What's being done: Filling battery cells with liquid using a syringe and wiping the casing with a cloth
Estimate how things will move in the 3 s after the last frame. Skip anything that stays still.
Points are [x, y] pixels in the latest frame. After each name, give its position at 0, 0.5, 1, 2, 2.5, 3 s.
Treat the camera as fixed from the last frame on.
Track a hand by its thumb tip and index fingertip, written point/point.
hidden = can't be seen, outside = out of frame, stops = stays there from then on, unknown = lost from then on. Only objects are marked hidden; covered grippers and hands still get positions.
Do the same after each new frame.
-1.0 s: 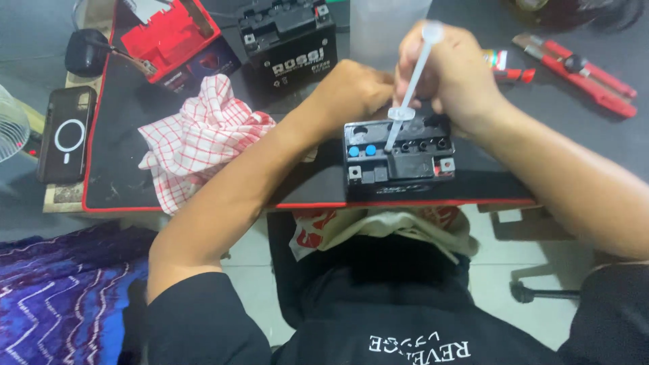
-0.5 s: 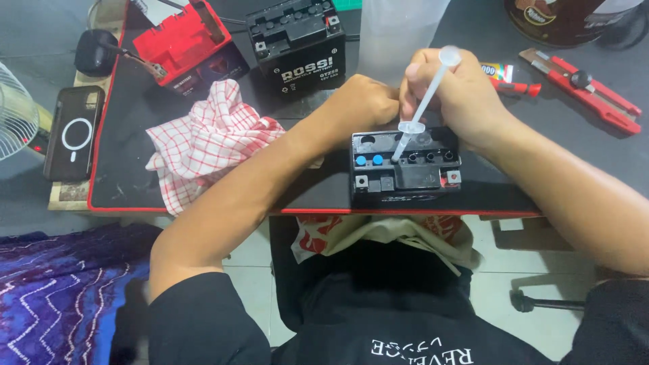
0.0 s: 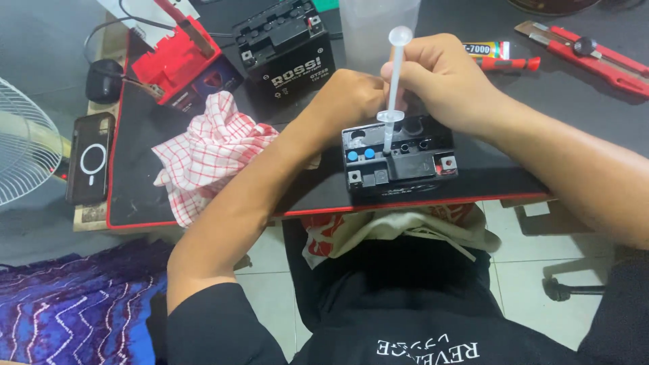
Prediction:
clear plastic syringe: [392, 97] [402, 101] [405, 99] [404, 104] [391, 107] [394, 111]
left hand: [399, 107]/[393, 108] [390, 104]/[372, 112] [396, 104]/[380, 106] [398, 104]/[390, 99] [396, 100]/[379, 102] [405, 94]/[381, 95]
right hand: [383, 72]/[391, 102] [380, 79]/[392, 105] [390, 53]/[390, 100] [398, 149]/[363, 89] [398, 145]/[410, 46] [395, 128]/[419, 38]

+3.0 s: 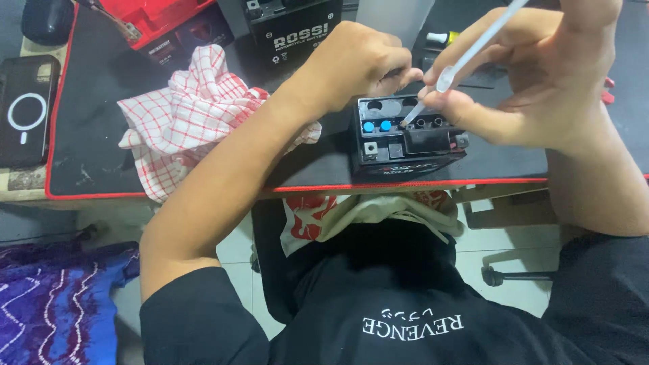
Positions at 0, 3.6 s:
clear plastic syringe: [454, 69] [490, 59]
left hand: [418, 72]/[391, 72] [421, 53]/[392, 62]
right hand: [429, 96]/outside [520, 6]/[537, 14]

